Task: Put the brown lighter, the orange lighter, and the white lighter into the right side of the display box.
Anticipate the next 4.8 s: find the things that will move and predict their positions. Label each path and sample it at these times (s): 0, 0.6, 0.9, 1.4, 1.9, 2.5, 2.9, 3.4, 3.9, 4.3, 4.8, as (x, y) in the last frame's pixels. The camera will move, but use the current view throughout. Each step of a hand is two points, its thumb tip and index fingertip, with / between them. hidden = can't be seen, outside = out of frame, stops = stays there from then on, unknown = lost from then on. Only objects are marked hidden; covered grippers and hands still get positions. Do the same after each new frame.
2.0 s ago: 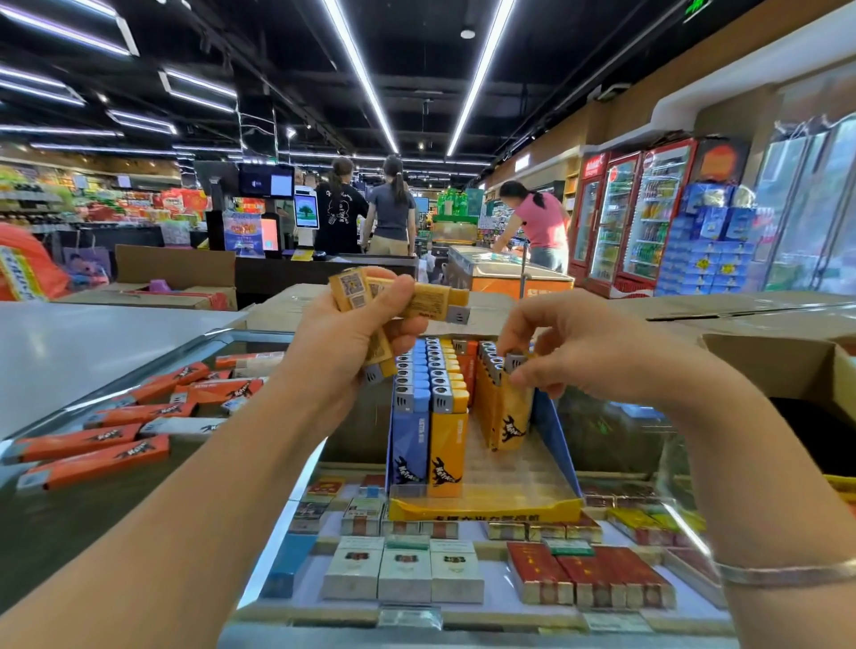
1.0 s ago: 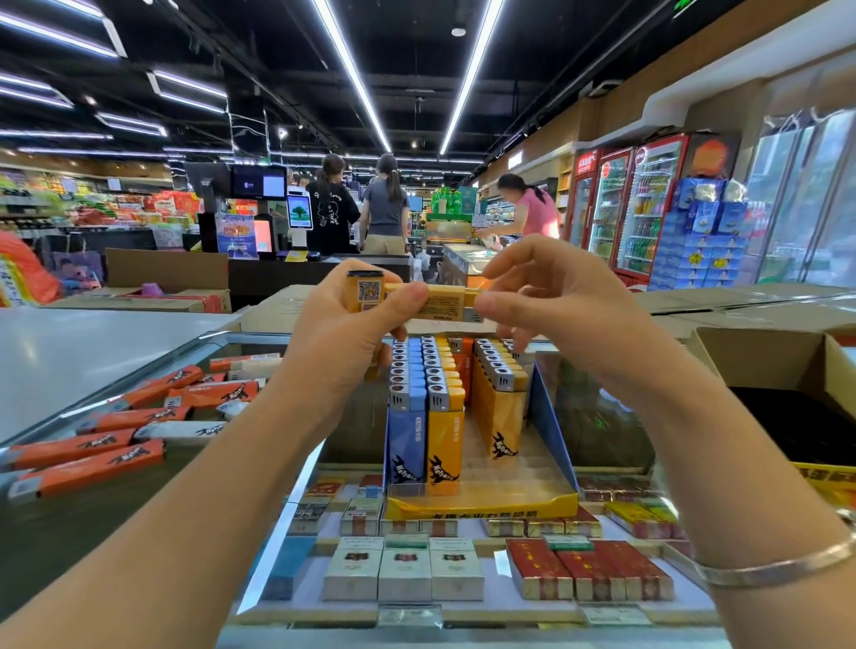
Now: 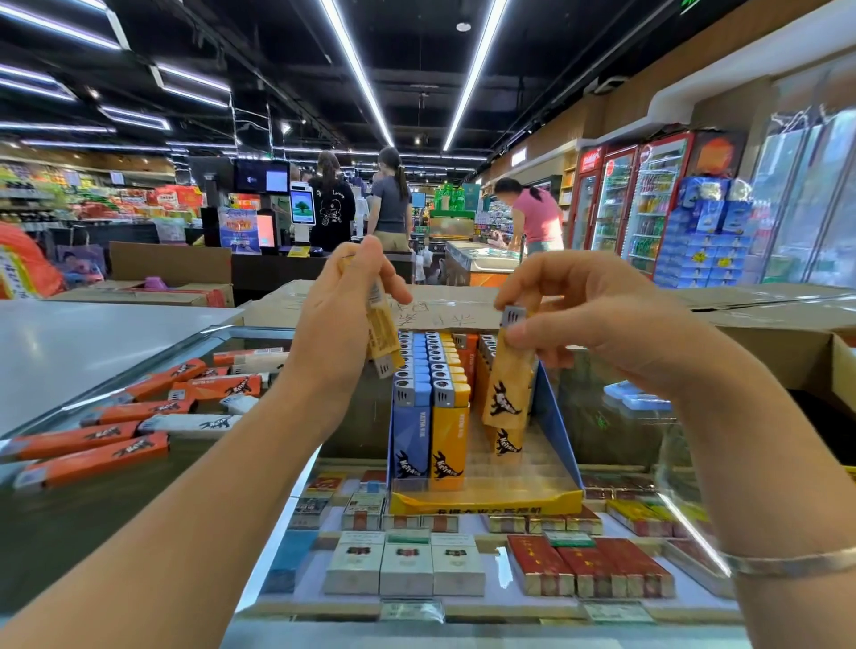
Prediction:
yellow-brown lighter: (510, 371) (516, 424) (516, 429) (515, 431) (515, 431) hidden hidden hidden hidden hidden hidden
yellow-brown lighter: (383, 332) (388, 309) (400, 303) (431, 292) (516, 347) (520, 427) (521, 429) (522, 439) (441, 436) stops
orange lighter: (94, 462) (94, 462) (94, 462) (94, 462) (94, 462) (94, 462) (94, 462) (94, 462) (94, 462) (105, 472) (119, 485)
left hand: (367, 236)/(396, 276) (373, 255)/(386, 267) (385, 261)/(393, 270) (421, 264)/(419, 273) (493, 402)/(492, 318) (478, 435)/(493, 367) (477, 436)/(494, 366) (478, 433)/(495, 368) (442, 352)/(451, 294) (184, 424)/(210, 391) (148, 474)/(169, 467)
right hand: (497, 348)/(498, 316) (502, 402)/(501, 380) (471, 371)/(489, 368) (462, 310)/(450, 278) (517, 306)/(501, 283) (498, 406)/(502, 387) (497, 402)/(505, 386) (492, 416)/(491, 400) (433, 360)/(423, 343) (390, 359)/(390, 348) (354, 358)/(372, 356)

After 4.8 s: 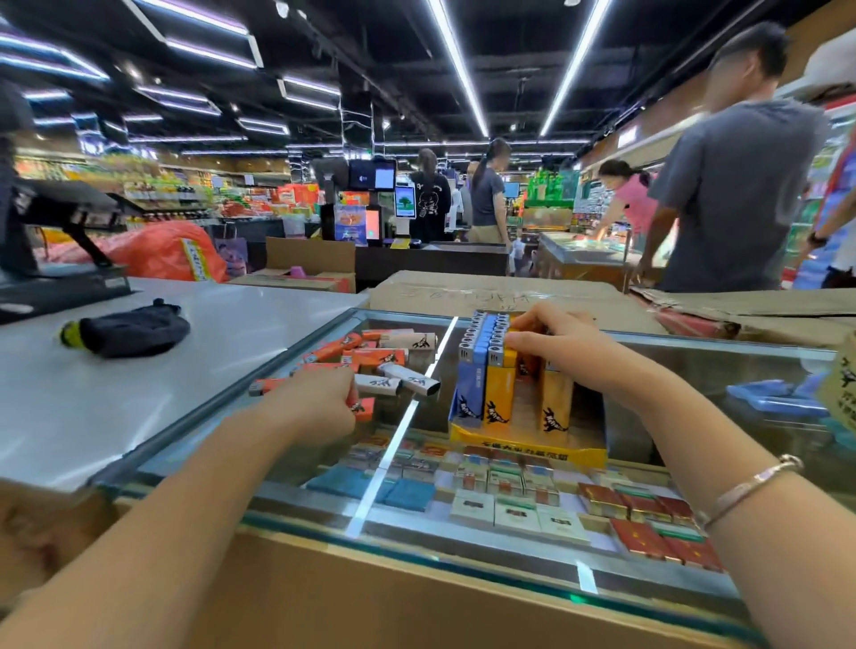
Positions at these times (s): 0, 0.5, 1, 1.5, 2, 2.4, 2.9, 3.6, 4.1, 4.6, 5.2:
white lighter: (408, 379) (408, 379) (408, 379) (432, 375) (454, 372) (489, 272) (562, 241) (652, 291) (614, 366) stops
white lighter: (374, 384) (374, 384) hidden hidden hidden hidden hidden hidden hidden hidden (519, 316)
orange lighter: (341, 412) (374, 378) (392, 372) (428, 369) (425, 375) (453, 279) (521, 259) (492, 289) (517, 293) (535, 278) (544, 274)
left hand: (342, 412)/(356, 409) (362, 383)/(390, 373) (392, 380)/(404, 372) (431, 376)/(449, 367) (445, 396)/(441, 372) (486, 266)/(467, 243) (547, 224)/(528, 201) (493, 234)/(501, 244) (501, 245)/(524, 243) (525, 243)/(538, 238) (540, 252)/(531, 250)
right hand: (493, 338)/(506, 338) (503, 328)/(500, 332) (508, 329)/(504, 338) (509, 331)/(500, 330) (538, 350)/(521, 330) (546, 354)/(524, 331) (525, 302)/(555, 260) (667, 251)/(676, 238) (598, 336)/(593, 332) (606, 345)/(595, 334) (576, 289)/(580, 260)

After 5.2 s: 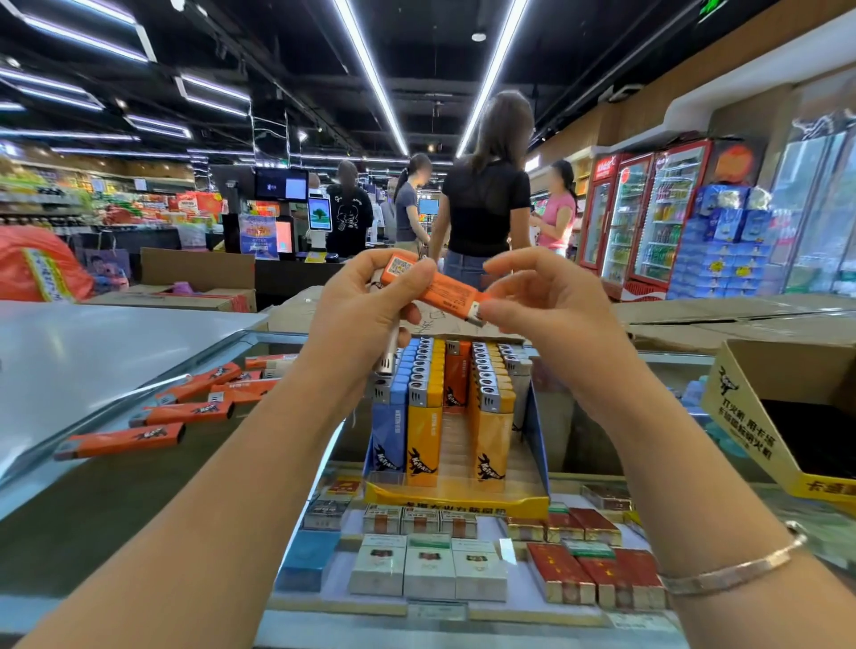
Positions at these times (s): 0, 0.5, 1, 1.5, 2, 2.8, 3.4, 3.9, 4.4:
white lighter: (389, 348) (405, 330) (373, 305) (375, 311) (370, 306) (403, 309) (448, 274) (549, 350) (526, 404)
orange lighter: (436, 290) (478, 268) (477, 324) (466, 327) (456, 370) (445, 382) stops
left hand: (431, 264)/(425, 262) (413, 271)/(421, 255) (365, 261)/(368, 259) (373, 269)/(377, 269) (372, 266)/(377, 266) (420, 279)/(404, 279) (451, 278)/(437, 261) (463, 371)/(467, 332) (462, 372)/(467, 339)
right hand: (474, 307)/(477, 274) (505, 258)/(497, 259) (487, 299)/(488, 279) (476, 291)/(465, 269) (448, 336)/(440, 326) (436, 331)/(419, 299) (492, 281)/(481, 252) (552, 313)/(537, 302) (500, 376)/(497, 365)

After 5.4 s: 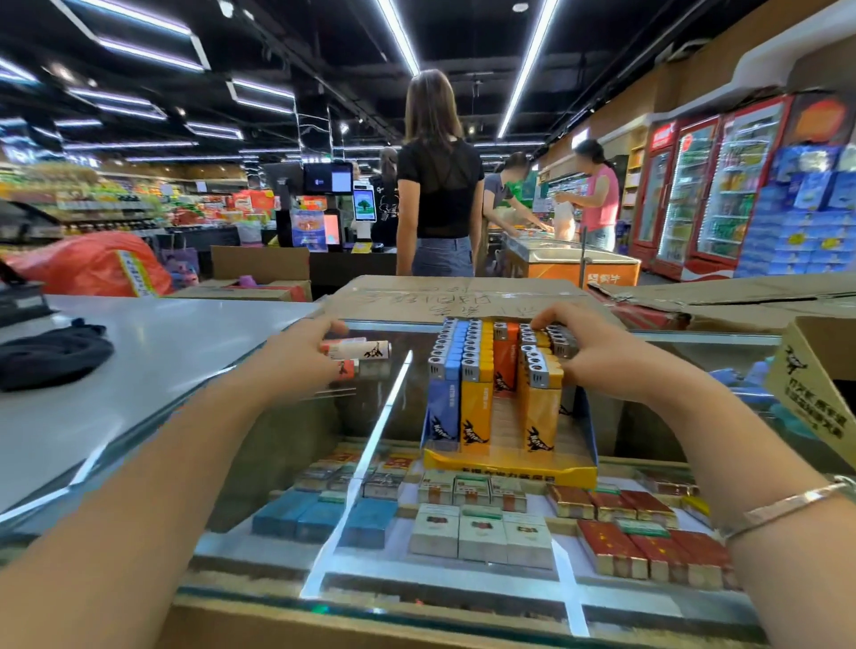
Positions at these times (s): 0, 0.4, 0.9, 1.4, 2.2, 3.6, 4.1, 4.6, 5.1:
orange lighter: (315, 370) (315, 370) (315, 370) (315, 370) (351, 377) (517, 279) (492, 308) (484, 358) (482, 365)
orange lighter: (263, 389) (263, 389) (282, 393) (309, 383) hidden (414, 299) (419, 286) (430, 282) (445, 283)
orange lighter: (237, 411) (245, 411) hidden hidden hidden (372, 266) (372, 292) (376, 293) (383, 286)
left hand: (341, 360)/(355, 329) (255, 404)/(261, 381) (270, 395)/(275, 377) (308, 392)/(313, 361) (351, 389)/(356, 371) (407, 228)/(419, 259) (410, 259)/(407, 275) (422, 263)/(411, 276) (436, 258)/(426, 276)
right hand: (521, 371)/(521, 324) (504, 374)/(507, 325) (510, 376)/(503, 327) (510, 376)/(501, 324) (510, 379)/(499, 329) (541, 264)/(542, 249) (499, 271)/(487, 257) (484, 325)/(472, 323) (484, 315)/(480, 268)

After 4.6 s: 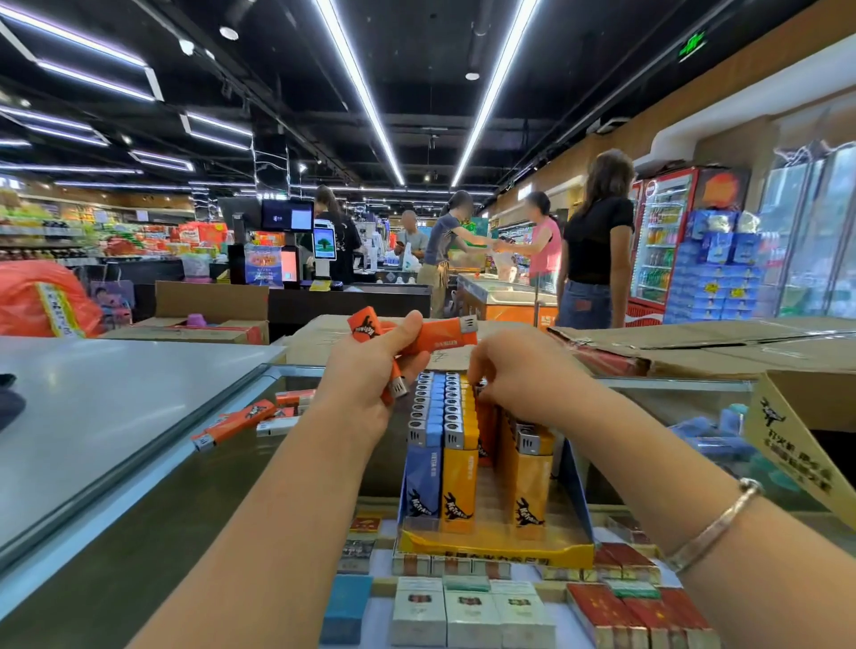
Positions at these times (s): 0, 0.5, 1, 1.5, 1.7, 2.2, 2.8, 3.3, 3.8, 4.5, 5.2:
orange lighter: (431, 335) (452, 338) (508, 329) (511, 362) (498, 393) (489, 431) (488, 434) (488, 434) hidden hidden hidden
orange lighter: (377, 348) (391, 342) (399, 331) (402, 346) (411, 350) (428, 348) (462, 320) (528, 338) (490, 422) (490, 439) (491, 440)
left hand: (420, 314)/(404, 325) (437, 310)/(424, 327) (427, 285)/(426, 308) (397, 295)/(408, 313) (403, 304)/(416, 315) (420, 305)/(433, 314) (438, 310)/(432, 307) (463, 356)/(462, 345) (459, 388)/(463, 369) (444, 370)/(447, 359) (317, 432)/(317, 431)
right hand: (481, 378)/(467, 376) (488, 370)/(486, 321) (537, 312)/(533, 286) (511, 327)/(500, 307) (494, 352)/(479, 335) (477, 390)/(470, 394) (497, 323)/(506, 299) (554, 298)/(548, 281) (481, 373)/(466, 358) (487, 385)/(480, 392) (499, 379)/(491, 384)

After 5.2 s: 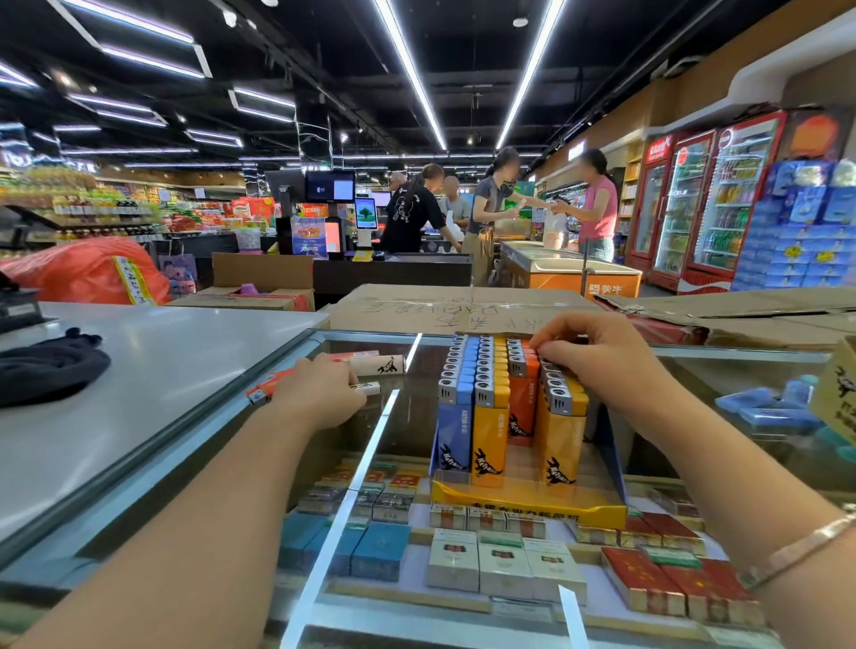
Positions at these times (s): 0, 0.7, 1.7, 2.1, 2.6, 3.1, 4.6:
white lighter: (374, 364) (387, 367) (372, 363) (500, 265) (551, 257) (620, 346) (607, 411)
white lighter: (350, 391) hidden (378, 380) (587, 196) (507, 271) (571, 283) (683, 250)
white lighter: hidden hidden hidden (450, 277) (429, 287) (457, 296) (451, 305)
left hand: (357, 390)/(358, 390) (383, 366)/(387, 340) (392, 383)/(386, 363) (496, 233)/(494, 231) (465, 233)/(465, 243) (500, 250)/(511, 256) (503, 252)/(494, 272)
right hand: (534, 341)/(525, 345) (534, 341)/(523, 348) (533, 344)/(520, 349) (535, 308)/(534, 290) (584, 256)/(584, 236) (603, 307)/(589, 297) (541, 331)/(536, 292)

